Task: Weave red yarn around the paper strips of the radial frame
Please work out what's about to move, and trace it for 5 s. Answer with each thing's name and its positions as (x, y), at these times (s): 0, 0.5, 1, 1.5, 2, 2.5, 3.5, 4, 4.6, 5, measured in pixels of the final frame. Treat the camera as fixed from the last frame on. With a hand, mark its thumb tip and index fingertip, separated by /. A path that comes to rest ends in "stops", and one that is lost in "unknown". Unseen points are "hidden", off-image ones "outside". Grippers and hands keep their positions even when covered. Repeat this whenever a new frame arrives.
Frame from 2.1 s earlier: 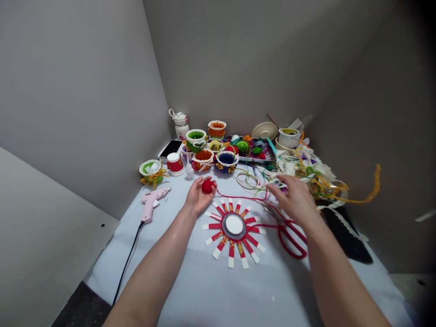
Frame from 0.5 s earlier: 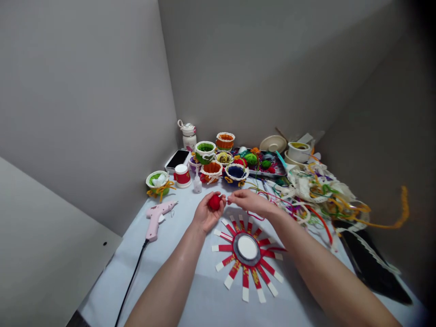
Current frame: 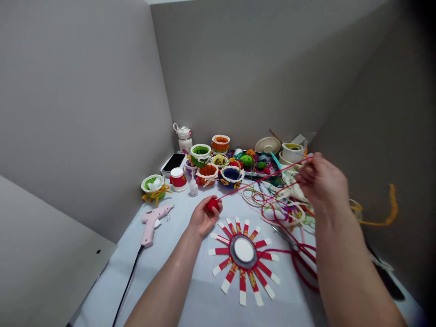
red yarn ball: (212, 205) (218, 206) (212, 207) (210, 207) (218, 214) (214, 208) (211, 207) (209, 205) (217, 219) (216, 210)
loose red yarn strand: (272, 176) (267, 205) (243, 191) (281, 186) (276, 206) (279, 193) (250, 191) (281, 203) (277, 206) (258, 195)
red and white radial paper frame: (243, 251) (243, 251) (243, 251) (243, 251) (243, 251) (243, 251) (243, 251) (243, 251) (243, 251) (256, 257)
left hand: (212, 198)/(214, 197) (214, 198)/(221, 197) (212, 199)/(216, 196) (211, 199)/(213, 196) (220, 205)/(223, 205) (213, 202)/(217, 199) (211, 198)/(215, 196) (210, 198)/(212, 196) (220, 208)/(226, 210) (218, 202)/(220, 202)
right hand: (311, 150)/(313, 166) (225, 200)/(221, 191) (254, 182)/(250, 191) (336, 166)/(327, 172) (224, 210)/(220, 208) (303, 165)/(302, 179) (251, 182)/(249, 193) (367, 165)/(352, 178) (224, 205)/(215, 210) (261, 180)/(262, 190)

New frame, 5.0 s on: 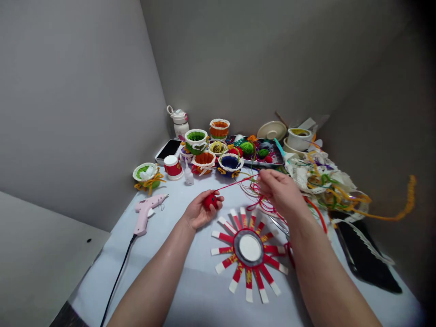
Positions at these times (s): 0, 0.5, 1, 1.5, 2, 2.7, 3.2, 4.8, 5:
loose red yarn strand: (255, 186) (277, 198) (268, 200) (241, 181) (280, 196) (275, 197) (281, 197) (276, 202) (276, 202)
red and white radial paper frame: (249, 248) (269, 251) (269, 251) (269, 251) (269, 251) (269, 251) (269, 251) (212, 225) (212, 225)
red-handled scissors: (285, 234) (285, 234) (285, 234) (285, 234) (285, 234) (285, 234) (285, 234) (285, 234) (328, 283)
left hand: (213, 192)/(215, 192) (208, 190)/(210, 188) (209, 190)/(214, 188) (206, 188)/(211, 188) (205, 188)/(207, 187) (210, 188)/(215, 185) (211, 189)/(214, 184) (214, 230)/(217, 218) (214, 231)/(217, 218)
right hand: (259, 170)/(260, 181) (328, 149)/(317, 165) (264, 175)/(267, 170) (246, 175)/(243, 185) (418, 158)/(395, 161) (219, 206)/(220, 206) (321, 154)/(312, 163) unknown

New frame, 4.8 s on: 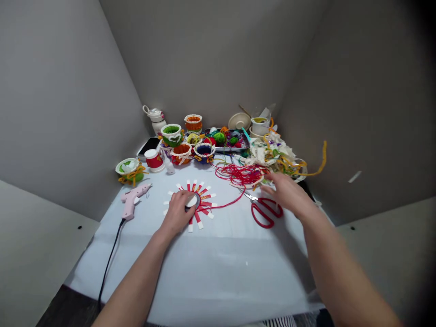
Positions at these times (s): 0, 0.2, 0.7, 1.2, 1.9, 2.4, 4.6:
loose red yarn strand: (240, 174) (240, 174) (237, 176) (237, 177) (235, 178) (232, 179) (235, 177)
red and white radial paper frame: (192, 201) (192, 201) (193, 202) (192, 204) (195, 211) stops
red-handled scissors: (262, 207) (260, 207) (271, 211) stops
left hand: (193, 204)/(196, 195) (193, 205)/(195, 195) (189, 204)/(194, 196) (193, 209)/(195, 196) (196, 218)/(200, 204) (191, 219)/(203, 207) (193, 218)/(200, 203)

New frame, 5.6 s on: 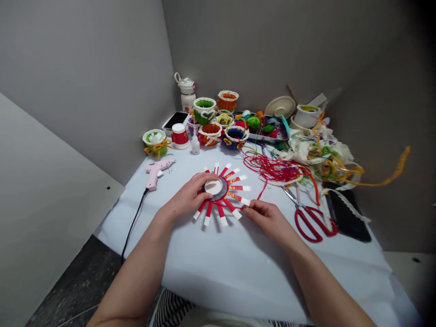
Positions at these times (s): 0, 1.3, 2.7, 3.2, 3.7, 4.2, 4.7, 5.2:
red and white radial paper frame: (215, 187) (222, 199) stops
left hand: (209, 194)/(220, 181) (226, 208)/(231, 195) (216, 205)/(228, 195) (214, 206)/(229, 196) (225, 209)/(229, 194) (217, 206)/(229, 194) (218, 206)/(229, 194) (221, 208)/(231, 195)
right hand: (241, 208)/(247, 217) (245, 201)/(243, 204) (240, 247)/(238, 254) (246, 208)/(247, 213) (244, 204)/(245, 208) (247, 243)/(242, 241) (252, 231)/(247, 234) (245, 201)/(245, 206)

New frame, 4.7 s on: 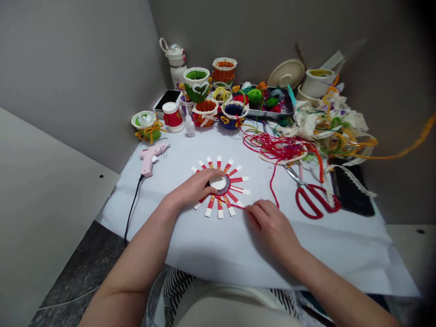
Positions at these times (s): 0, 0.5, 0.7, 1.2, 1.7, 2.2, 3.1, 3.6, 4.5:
left hand: (215, 189)/(227, 176) (219, 190)/(228, 177) (225, 192)/(227, 175) (214, 187)/(228, 177) (214, 188)/(227, 177) (222, 192)/(229, 177) (216, 188)/(228, 178) stops
right hand: (250, 211)/(246, 214) (243, 182)/(244, 187) (243, 183)/(244, 187) (250, 215)/(242, 216) (252, 206)/(247, 209) (245, 184)/(242, 187) (251, 222)/(244, 222) (247, 183)/(247, 188) (252, 228)/(240, 225)

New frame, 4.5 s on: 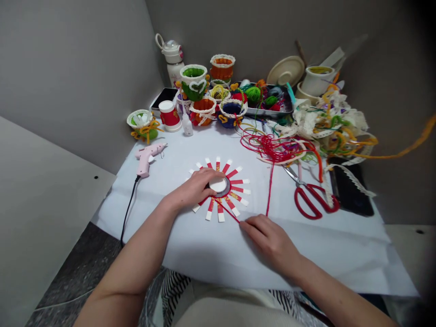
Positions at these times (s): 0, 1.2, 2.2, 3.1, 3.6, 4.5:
right hand: (250, 230)/(238, 226) (249, 192)/(243, 193) (245, 184)/(245, 189) (254, 223)/(244, 220) (252, 195)/(246, 198) (256, 202)/(246, 201)

